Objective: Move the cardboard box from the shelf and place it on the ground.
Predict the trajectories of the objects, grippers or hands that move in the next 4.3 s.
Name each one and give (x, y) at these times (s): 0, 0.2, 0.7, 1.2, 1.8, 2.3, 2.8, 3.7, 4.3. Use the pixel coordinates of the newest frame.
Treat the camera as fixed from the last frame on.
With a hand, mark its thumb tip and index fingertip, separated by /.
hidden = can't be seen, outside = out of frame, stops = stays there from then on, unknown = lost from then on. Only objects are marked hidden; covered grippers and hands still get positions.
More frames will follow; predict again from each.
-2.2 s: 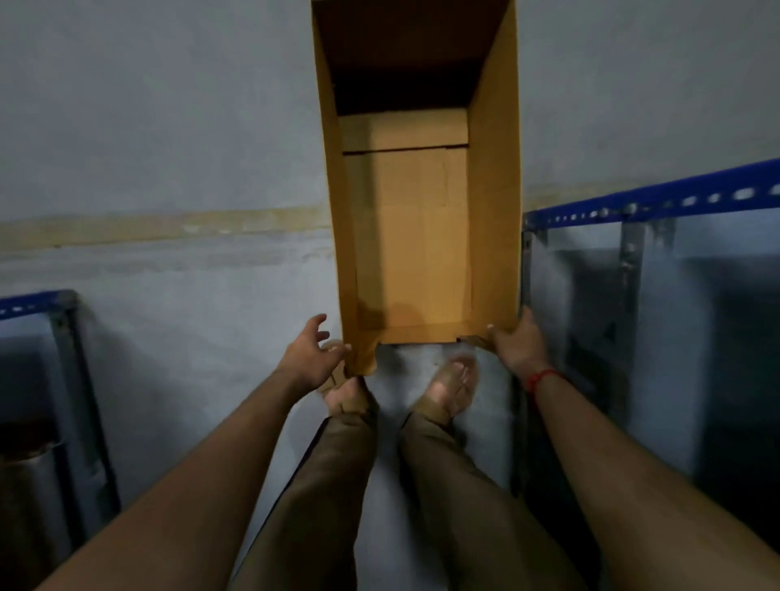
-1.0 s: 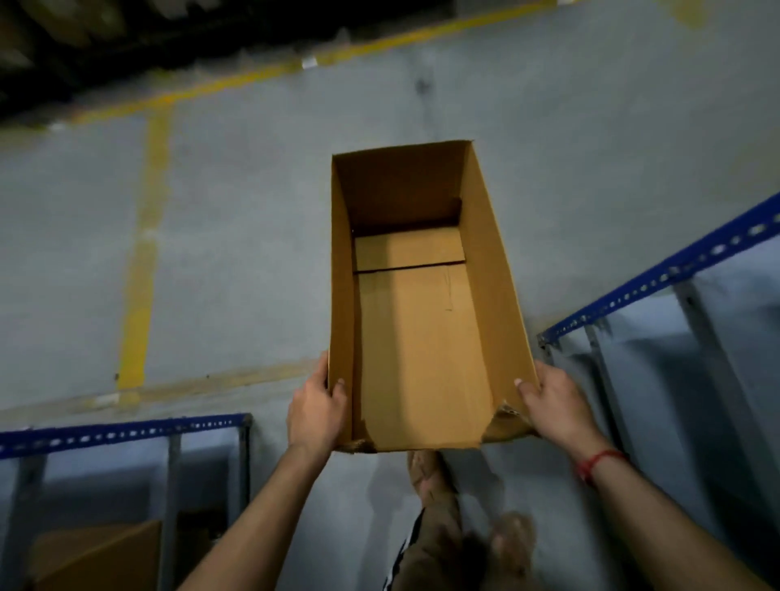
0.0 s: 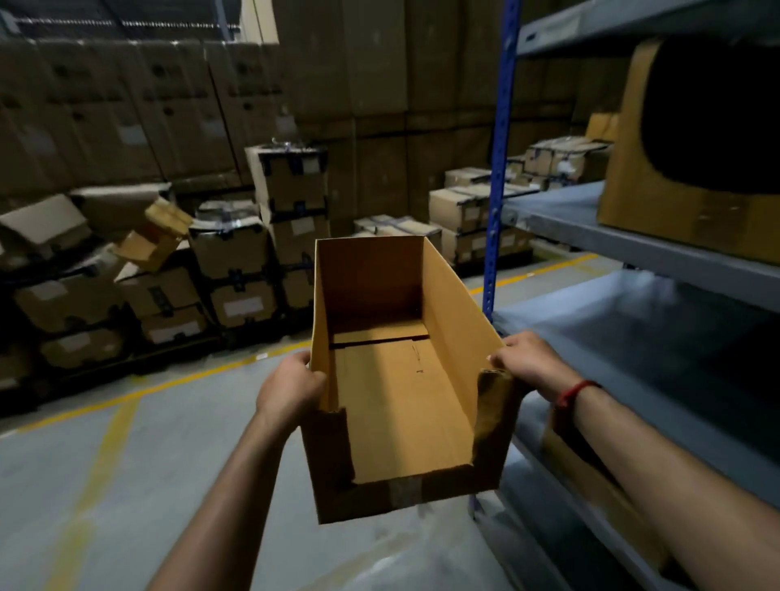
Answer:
open-front cardboard box with taped lip: (402, 380) (430, 385) (465, 402) (537, 454) (659, 466) (673, 432) (689, 423) (646, 399) (672, 416)
left hand: (322, 372)/(323, 350) (334, 363)/(339, 346) (325, 387)/(331, 367) (400, 447)/(404, 442) (597, 410)/(573, 409) (613, 402)/(594, 328) (596, 346)/(586, 335) (607, 289)/(594, 289) (612, 292)/(604, 287)
right hand: (491, 361)/(497, 369) (524, 366)/(533, 373) (557, 402)/(561, 418) (773, 536)/outside outside outside outside (751, 348)/(762, 350) (748, 351)/(752, 352)

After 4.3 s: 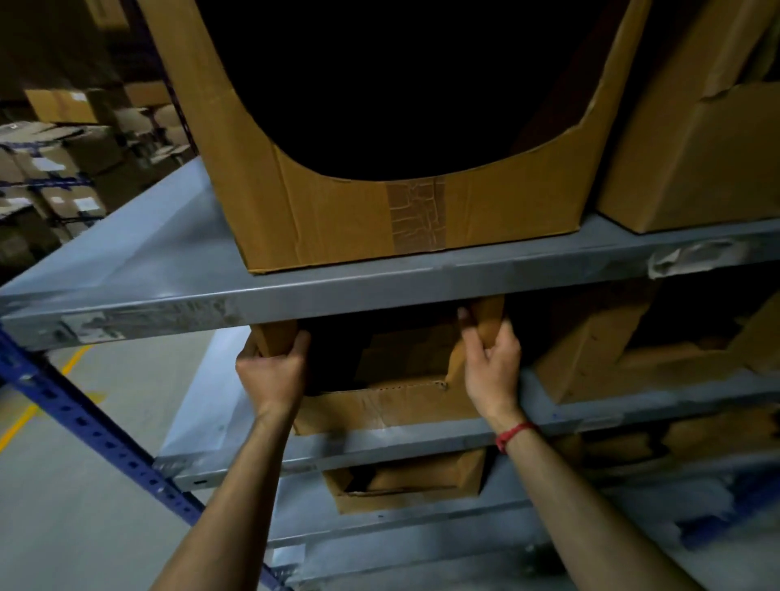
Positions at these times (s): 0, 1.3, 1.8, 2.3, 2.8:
left hand: (304, 331)/(288, 330) (527, 458)/(502, 425) (718, 479)/(695, 451) outside/(761, 444) (773, 421)/(725, 412)
right hand: (462, 321)/(469, 322) (549, 428)/(558, 396) outside/(779, 452) outside outside

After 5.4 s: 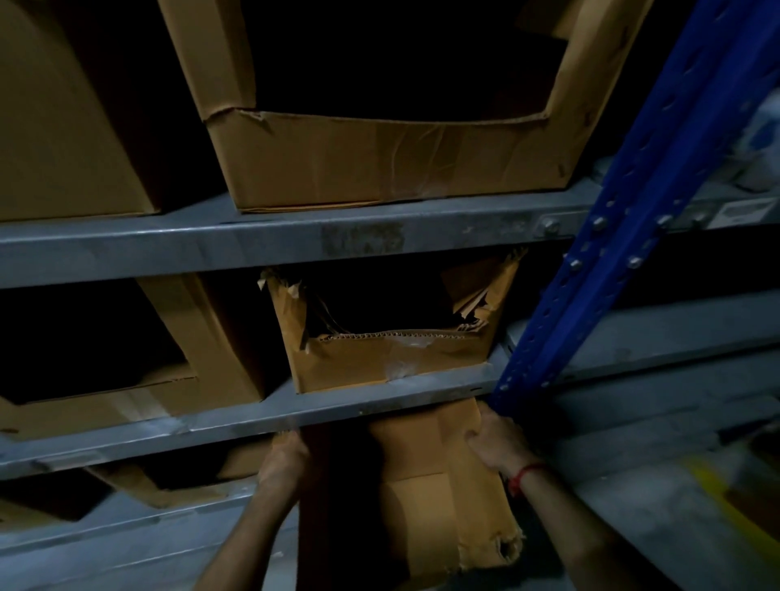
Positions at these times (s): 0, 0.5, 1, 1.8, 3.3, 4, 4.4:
narrow cardboard box with torn front: (402, 500) (407, 520) (423, 551) outside outside outside hidden
left hand: (305, 447)/(297, 435) (308, 484)/(307, 467) (331, 578)/(326, 544) outside outside unknown
right hand: (466, 430)/(467, 409) (472, 450)/(476, 439) (503, 511)/(490, 501) outside outside outside outside

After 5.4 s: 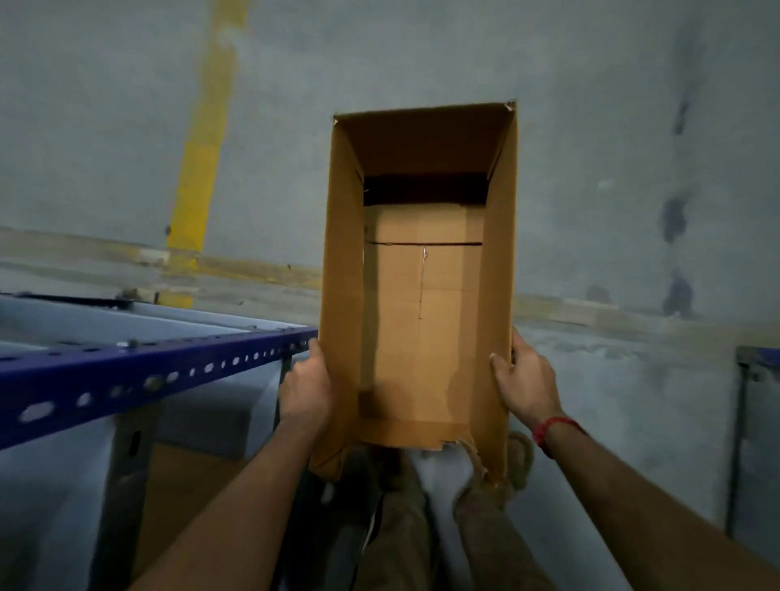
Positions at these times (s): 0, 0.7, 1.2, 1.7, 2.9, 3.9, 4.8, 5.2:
narrow cardboard box with torn front: (418, 292) (396, 282) (387, 287) stops
left hand: (324, 368)/(318, 343) (367, 364)/(341, 325) (428, 391)/(407, 336) outside/(648, 461) unknown
right hand: (497, 354)/(500, 325) (435, 353)/(465, 323) (483, 398)/(515, 359) outside unknown

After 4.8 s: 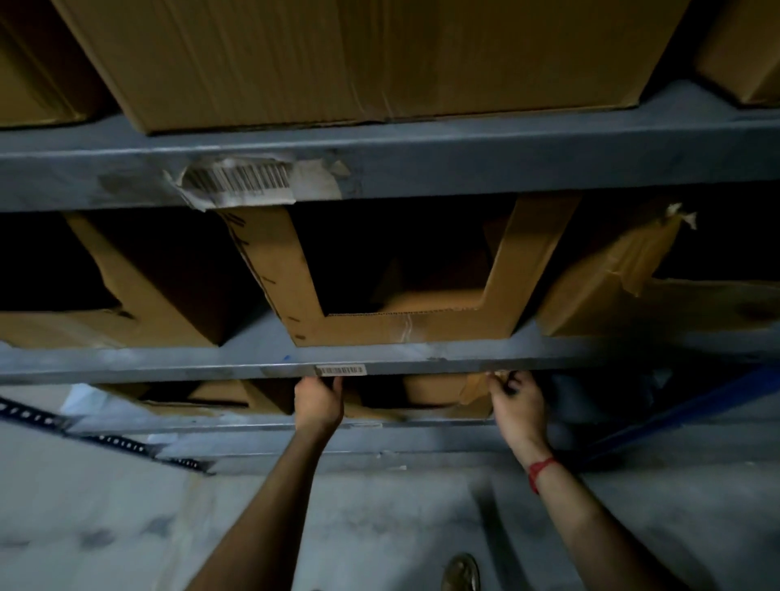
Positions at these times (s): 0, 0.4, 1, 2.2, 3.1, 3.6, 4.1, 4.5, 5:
wide cardboard box with crumpled corner: (412, 396) (420, 421) (402, 451) (412, 511) outside outside outside outside outside
left hand: (340, 377)/(327, 377) (348, 426)/(333, 386) (329, 392)/(328, 391) (324, 450)/(324, 405) outside outside outside outside outside
right hand: (485, 379)/(494, 374) (500, 393)/(508, 375) (486, 476)/(495, 444) (508, 457)/(510, 443) outside outside outside outside outside

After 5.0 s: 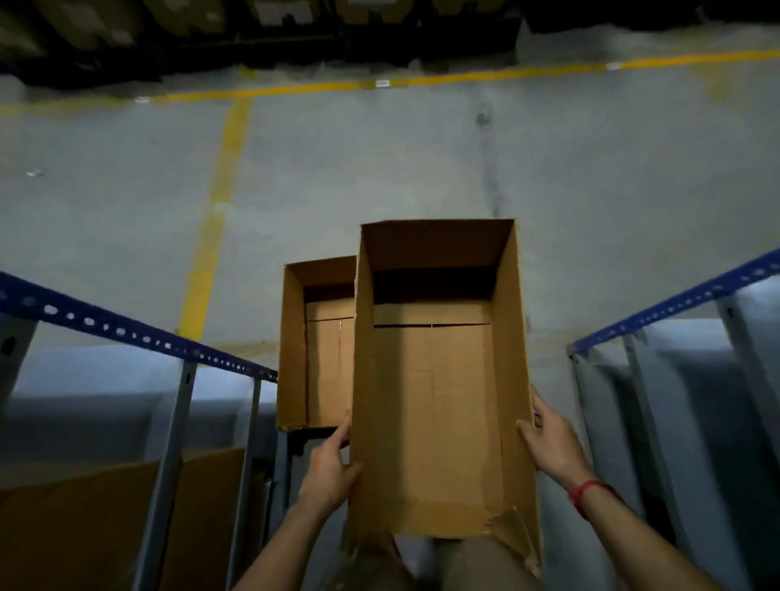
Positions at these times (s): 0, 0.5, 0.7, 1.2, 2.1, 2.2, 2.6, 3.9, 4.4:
wide cardboard box with crumpled corner: (439, 384) (430, 326) (416, 323) (411, 324) (516, 321) (516, 321) (516, 321) hidden hidden
left hand: (366, 463)/(353, 408) (379, 385)/(371, 360) (374, 374)/(368, 354) (377, 375)/(369, 357) (605, 383)/(592, 332) (657, 396)/(646, 342) outside outside outside
right hand: (519, 419)/(519, 377) (493, 354)/(497, 330) (471, 349)/(476, 334) (438, 355)/(454, 343) (640, 387)/(677, 380) (703, 418)/(743, 411) outside outside outside

